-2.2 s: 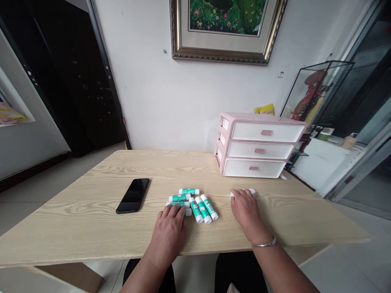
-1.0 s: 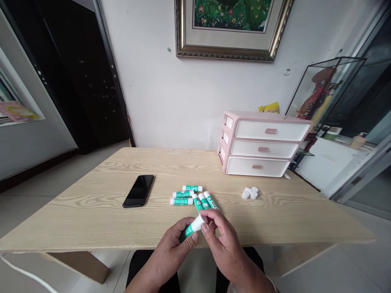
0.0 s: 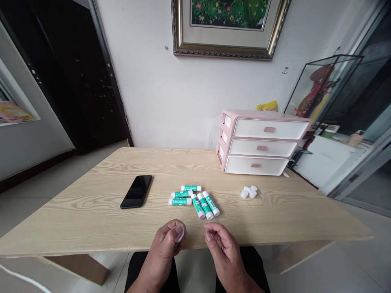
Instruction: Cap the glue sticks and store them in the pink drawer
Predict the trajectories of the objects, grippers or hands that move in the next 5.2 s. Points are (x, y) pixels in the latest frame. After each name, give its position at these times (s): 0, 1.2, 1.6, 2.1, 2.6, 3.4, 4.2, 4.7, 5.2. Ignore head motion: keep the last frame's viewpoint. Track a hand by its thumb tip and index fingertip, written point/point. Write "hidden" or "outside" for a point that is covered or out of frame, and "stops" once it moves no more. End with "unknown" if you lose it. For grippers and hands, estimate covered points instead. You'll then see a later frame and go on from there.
green and white glue stick: (179, 234) (225, 201) (219, 201) stops
green and white glue stick: (180, 201) (185, 201) (184, 205) (180, 201) (176, 206) (182, 213) (168, 217) (164, 217) (180, 206)
white glue stick cap: (180, 232) (219, 195) (213, 195) (212, 195) (212, 195) hidden hidden hidden hidden
white glue stick cap: hidden hidden hidden hidden (244, 196) (191, 208) (178, 211) (172, 214) (189, 201)
left hand: (181, 224)/(181, 242) (181, 210)/(186, 199) (181, 210)/(183, 202) (177, 206)/(178, 197) (181, 209)/(184, 199) (186, 221)/(192, 210) (176, 208)/(181, 225) (174, 210)/(178, 226) (184, 206)/(182, 205)
right hand: (207, 233)/(204, 231) (223, 201)/(223, 203) (220, 200)/(219, 199) (242, 194)/(242, 189) (242, 195)/(240, 190) (195, 208)/(192, 202) (201, 224)/(196, 220) (200, 225)/(194, 222) (200, 226)/(195, 223)

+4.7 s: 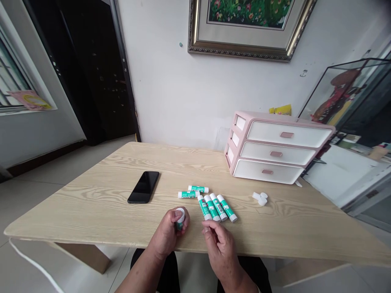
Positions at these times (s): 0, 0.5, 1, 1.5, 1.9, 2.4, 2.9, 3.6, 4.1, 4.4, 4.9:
green and white glue stick: (179, 221) (193, 209) (195, 212) (186, 215) stops
green and white glue stick: (189, 195) (189, 195) (189, 195) (191, 195) (192, 194) (185, 191) (178, 188) (176, 188) (177, 188) (176, 189) (174, 187)
green and white glue stick: (198, 189) (198, 189) (198, 189) (198, 189) (198, 189) (198, 189) (198, 190) (198, 192) (193, 225) stops
white glue stick cap: (180, 214) (196, 202) (195, 203) (196, 203) hidden hidden hidden hidden hidden hidden hidden
left hand: (182, 211)/(185, 228) (192, 207)/(189, 205) (194, 217)/(193, 212) (186, 202)/(189, 194) (190, 200)/(191, 194) (182, 194)/(185, 190) (181, 190)/(180, 188) (180, 189)/(179, 189) (181, 190)/(179, 190) (181, 189)/(179, 190) (178, 188)/(176, 186)
right hand: (207, 228)/(201, 225) (208, 230)/(202, 226) (208, 231)/(202, 229) (254, 197)/(250, 189) (253, 200)/(249, 193) (257, 204)/(250, 194) unknown

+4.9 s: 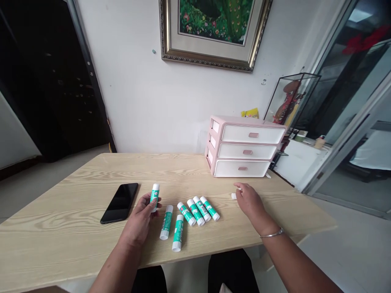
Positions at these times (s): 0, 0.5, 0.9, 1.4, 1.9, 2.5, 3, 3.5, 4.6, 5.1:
green and white glue stick: (154, 197) (156, 198) (161, 202) (163, 206) (158, 210) (143, 216) (149, 204) (163, 207) (166, 213) (166, 213)
white glue stick cap: hidden (231, 196) (202, 185) (173, 192) (166, 200) (148, 205) (152, 196) (167, 201) hidden hidden
white glue stick cap: hidden hidden (240, 198) (240, 198) (240, 198) (240, 198) (240, 198) (240, 198) (235, 199) (232, 201)
left hand: (159, 197)/(157, 196) (161, 201)/(160, 196) (166, 205)/(164, 199) (169, 208)/(168, 202) (164, 204)/(169, 204) (147, 198)/(154, 217) (154, 197)/(155, 208) (163, 206)/(163, 211) (183, 228)/(179, 229) (180, 240)/(178, 242)
right hand: (239, 190)/(233, 185) (232, 195)/(228, 196) (203, 184)/(205, 185) (176, 188)/(176, 187) (168, 201)/(165, 197) (207, 204)/(204, 204) (214, 203)/(213, 203) (213, 203)/(211, 204) (235, 200)/(234, 197) (232, 199)/(231, 196)

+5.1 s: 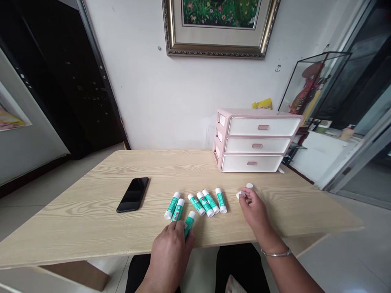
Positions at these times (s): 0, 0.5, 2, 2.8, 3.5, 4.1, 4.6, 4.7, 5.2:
green and white glue stick: (221, 200) (221, 200) (221, 200) (221, 200) (221, 200) (221, 200) (221, 200) (221, 200) (232, 200)
green and white glue stick: (188, 225) (194, 230) (187, 234) (191, 215) (192, 215) (189, 213) stops
white glue stick cap: (239, 195) (204, 217) (192, 226) (193, 207) (193, 206) hidden hidden hidden hidden
white glue stick cap: (249, 186) (249, 186) (249, 186) (246, 185) (245, 190) (248, 198) (245, 200) stops
left hand: (187, 230)/(185, 232) (195, 237)/(194, 233) (194, 228)/(191, 242) (189, 221)/(195, 209) (190, 223)/(191, 209) (182, 232)/(181, 232) (171, 238)/(162, 224) (169, 238)/(162, 223) (169, 237)/(165, 225)
right hand: (239, 193)/(238, 191) (210, 216)/(204, 208) (261, 193)/(259, 187) (244, 186)/(241, 181) (245, 192)/(239, 189) (243, 196)/(241, 193) (240, 199)/(237, 198) (240, 200)/(237, 198) (238, 200)/(236, 201)

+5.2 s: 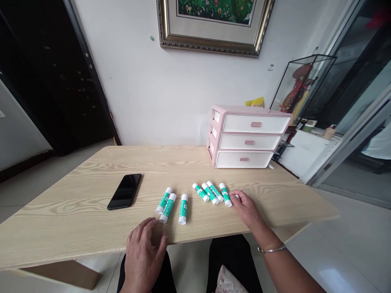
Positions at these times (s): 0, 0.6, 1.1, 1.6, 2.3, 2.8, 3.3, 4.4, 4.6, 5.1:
green and white glue stick: (225, 195) (223, 194) (218, 195) (213, 194) (204, 194) (200, 196) (207, 196) stops
green and white glue stick: (183, 208) (183, 208) (183, 208) (183, 208) (176, 208) stops
green and white glue stick: (200, 192) (198, 193) (194, 196) (191, 198) (187, 201) (183, 201) (182, 201) (186, 196) (186, 193) (196, 215)
green and white glue stick: (210, 194) (208, 194) (203, 197) (198, 198) (194, 199) (188, 200) (195, 197) stops
green and white glue stick: (215, 191) (212, 192) (208, 194) (204, 195) (199, 196) (195, 196) (201, 196) stops
white glue stick cap: (238, 197) (234, 198) (229, 200) (225, 200) (215, 201) (211, 204) (214, 204) (221, 200) (224, 197) (213, 190)
left hand: (163, 232)/(159, 221) (163, 232)/(160, 221) (162, 233)/(161, 222) (162, 233)/(162, 222) (163, 228)/(165, 212) (163, 224)/(166, 212) (168, 219)/(169, 210) (188, 195)/(186, 197) (186, 193)/(186, 191) (201, 218)/(202, 208)
right hand: (231, 194)/(228, 195) (228, 198)/(226, 198) (223, 200)/(221, 199) (218, 200)/(216, 200) (211, 201)/(206, 201) (207, 204)/(202, 205) (209, 204)/(206, 201) (216, 196)/(212, 194) (220, 193)/(216, 192) (217, 185)/(212, 184)

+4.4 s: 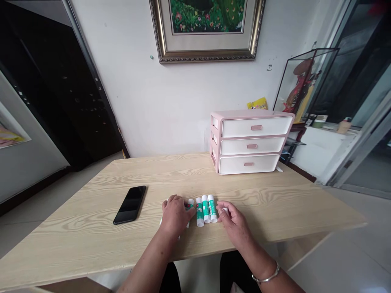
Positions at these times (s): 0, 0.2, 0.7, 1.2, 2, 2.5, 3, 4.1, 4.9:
green and white glue stick: (190, 207) (189, 204) (198, 229) (191, 238) (185, 245) (184, 254) (189, 242) (153, 248) (154, 255)
white glue stick cap: (225, 210) (228, 207) (212, 202) (198, 218) (191, 234) (187, 245) (192, 230) (150, 235) (152, 244)
left hand: (191, 206)/(189, 208) (189, 204)/(189, 202) (202, 232)/(204, 221) (197, 240)/(201, 226) (194, 244)/(198, 233) unknown
right hand: (219, 207)/(216, 204) (224, 203)/(220, 202) (216, 196)/(212, 195) (204, 211)/(195, 210) (198, 236)/(188, 221) (195, 253)/(184, 230) (196, 249)/(196, 221) (222, 223)/(222, 212) (222, 224)/(220, 214)

